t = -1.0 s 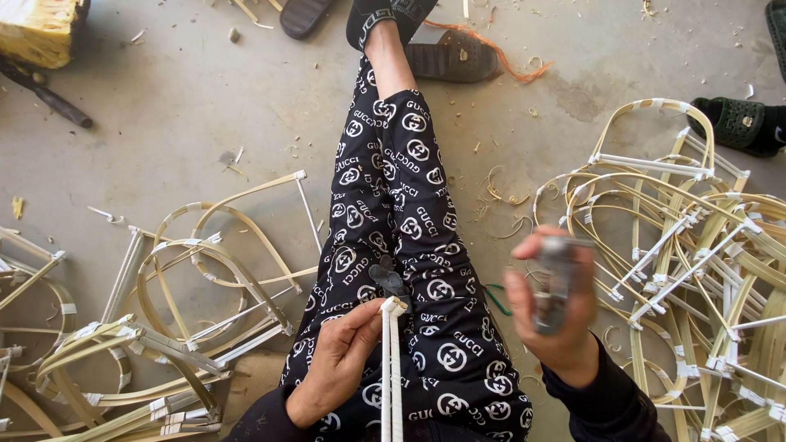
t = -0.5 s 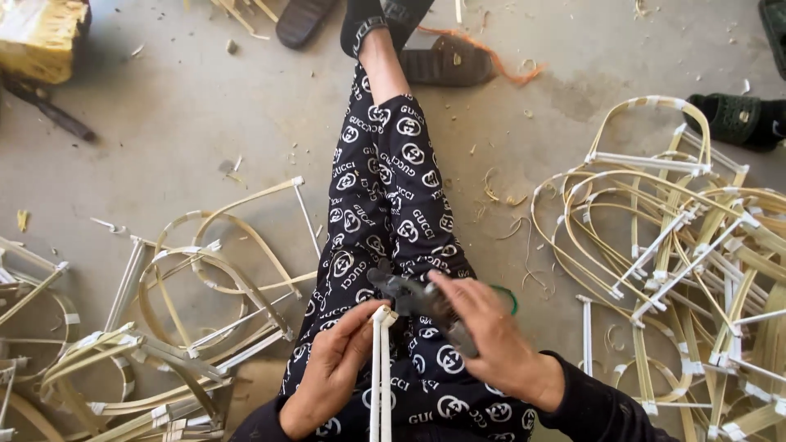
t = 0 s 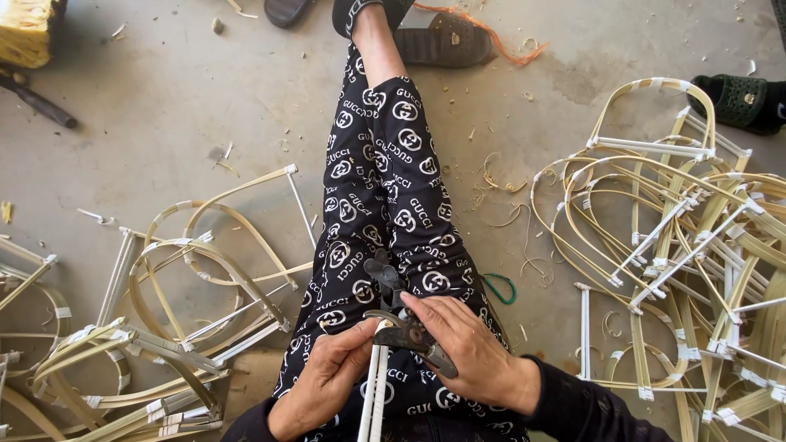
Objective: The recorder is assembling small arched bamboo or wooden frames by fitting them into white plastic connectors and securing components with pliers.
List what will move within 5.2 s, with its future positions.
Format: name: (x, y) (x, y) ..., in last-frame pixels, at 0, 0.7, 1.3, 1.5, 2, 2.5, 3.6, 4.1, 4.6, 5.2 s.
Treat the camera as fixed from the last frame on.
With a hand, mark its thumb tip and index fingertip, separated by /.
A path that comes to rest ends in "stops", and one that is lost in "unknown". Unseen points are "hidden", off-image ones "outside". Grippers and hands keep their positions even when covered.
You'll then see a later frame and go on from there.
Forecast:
red-handled pruning shears: (415, 338) (410, 262) (423, 269) (412, 275) (439, 278) (412, 317) (419, 242) stops
arched bamboo frame with white crossbar: (375, 381) (352, 362) (377, 350) (391, 357) (387, 361) (373, 368) (286, 332) (374, 265) (634, 177) (743, 263)
arched bamboo frame with white crossbar: (248, 225) (248, 225) (248, 225) (248, 225) (248, 225) (248, 225) (248, 225) (248, 225) (248, 225) (230, 215)
left hand: (373, 341)/(389, 320) (340, 316)/(359, 294) (350, 328)/(369, 293) (385, 295)/(392, 269) (377, 301)/(390, 283) (364, 316)/(378, 293) (268, 255)/(282, 233) (314, 290)/(310, 228) (259, 228)/(250, 194) (261, 249)/(265, 233)
right hand: (422, 348)/(406, 286) (406, 282)/(409, 269) (394, 296)/(388, 268) (389, 305)/(383, 281) (449, 281)/(446, 254) (422, 328)/(409, 275) (400, 284)/(420, 207) (439, 265)/(423, 253) (634, 242)/(617, 221) (489, 273)/(480, 250)

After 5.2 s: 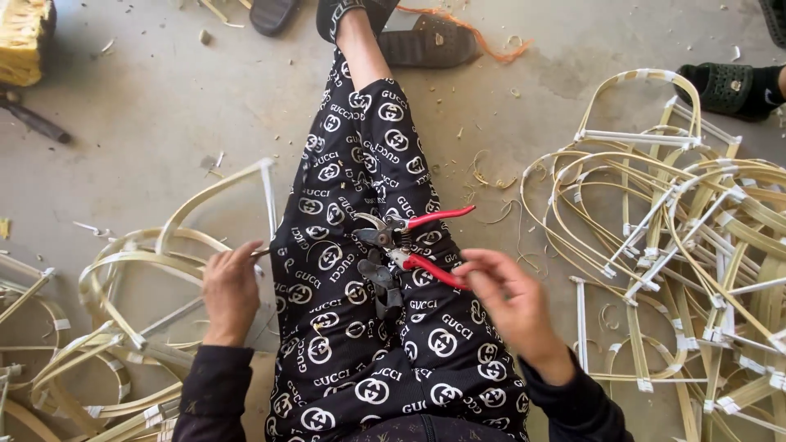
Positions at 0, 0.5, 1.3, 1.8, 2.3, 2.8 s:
red-handled pruning shears: (411, 242) (401, 244) (428, 282) (552, 265) (453, 283) (425, 289)
arched bamboo frame with white crossbar: (221, 227) (155, 253) (321, 365) (348, 381) (306, 326) (349, 378)
left hand: (256, 259)/(259, 243) (88, 275)/(21, 240) (337, 295)/(347, 274) (356, 320)/(372, 302) (243, 308)/(230, 266) (388, 316)/(393, 287)
right hand: (480, 273)/(471, 251) (403, 280)/(411, 212) (422, 293)/(431, 251) (486, 283)/(506, 233) (432, 318)/(421, 290) (397, 326)/(391, 282)

